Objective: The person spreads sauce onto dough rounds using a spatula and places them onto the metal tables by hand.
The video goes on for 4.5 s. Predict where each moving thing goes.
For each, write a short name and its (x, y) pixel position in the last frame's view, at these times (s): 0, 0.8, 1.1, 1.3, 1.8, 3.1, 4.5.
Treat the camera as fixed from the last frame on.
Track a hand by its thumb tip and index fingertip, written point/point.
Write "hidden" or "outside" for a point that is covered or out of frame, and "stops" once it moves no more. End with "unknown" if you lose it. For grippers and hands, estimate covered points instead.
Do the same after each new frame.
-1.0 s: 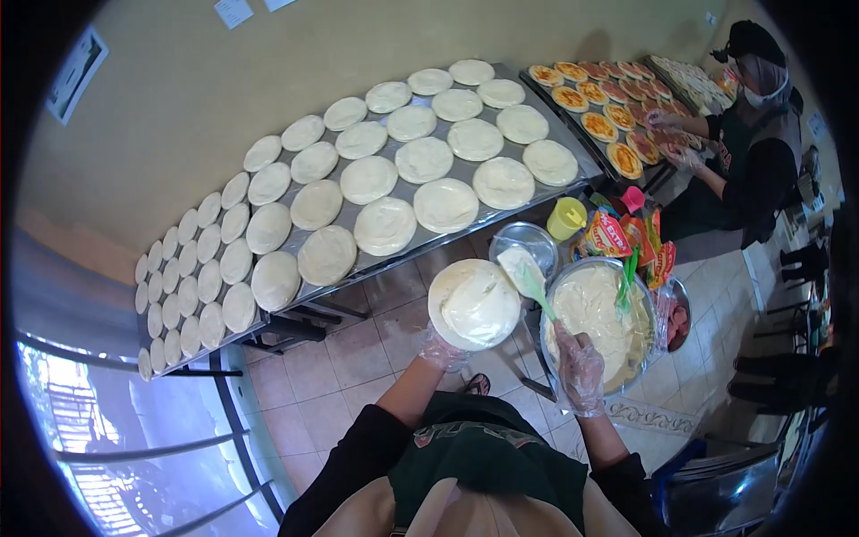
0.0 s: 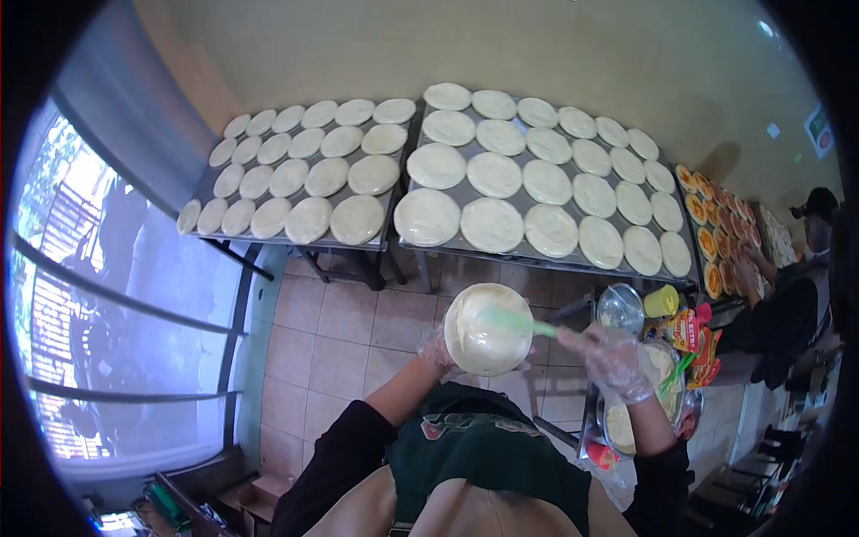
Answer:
sauce-covered dough round: (489, 329) (426, 338) (409, 341) (406, 344) (394, 343) (389, 309) (409, 300)
light green spatula: (517, 322) (447, 293) (435, 308) (443, 294) (407, 304) (437, 290) (464, 238)
left hand: (478, 296)/(521, 305) (409, 305)/(452, 307) (388, 304)/(437, 302) (392, 306)/(439, 311) (380, 303)/(425, 307) (398, 317)/(395, 284) (386, 309)/(400, 285)
right hand: (586, 344)/(563, 329) (520, 336)/(490, 315) (501, 349)/(477, 330) (501, 333)/(484, 314) (483, 312)/(457, 300) (489, 330)/(473, 315) (490, 295)/(483, 278)

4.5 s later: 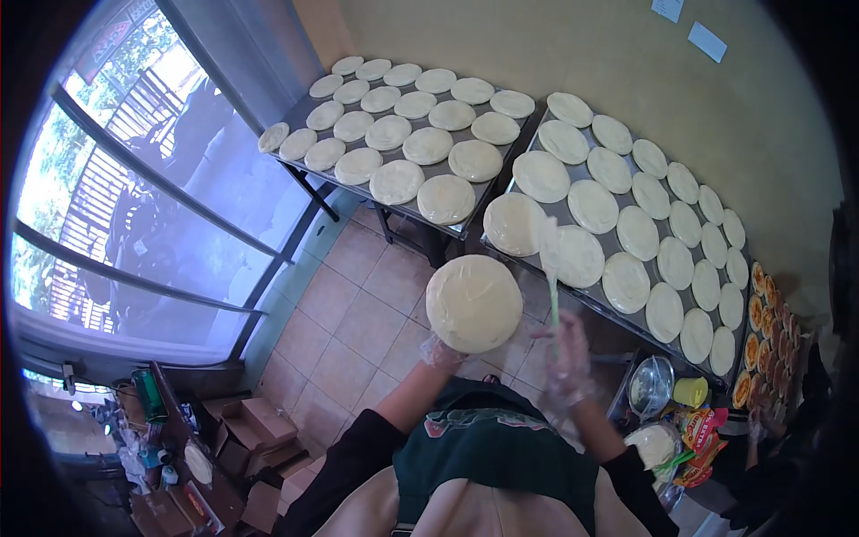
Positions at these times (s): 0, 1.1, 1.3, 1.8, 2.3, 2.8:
sauce-covered dough round: (474, 303) (442, 286) (442, 286) (452, 309) (453, 324) (414, 331)
light green spatula: (550, 264) (476, 317) (493, 302) (482, 329) (496, 297) (420, 297)
left hand: (450, 304)/(471, 285) (422, 286)/(451, 267) (424, 285)/(446, 262) (429, 301)/(456, 280) (420, 317)/(446, 296) (386, 322)/(408, 304)
right hand: (553, 330)/(553, 310) (529, 366)/(523, 338) (534, 365)/(524, 336) (555, 363)/(536, 343) (553, 336)/(541, 317) (495, 311)/(469, 299)

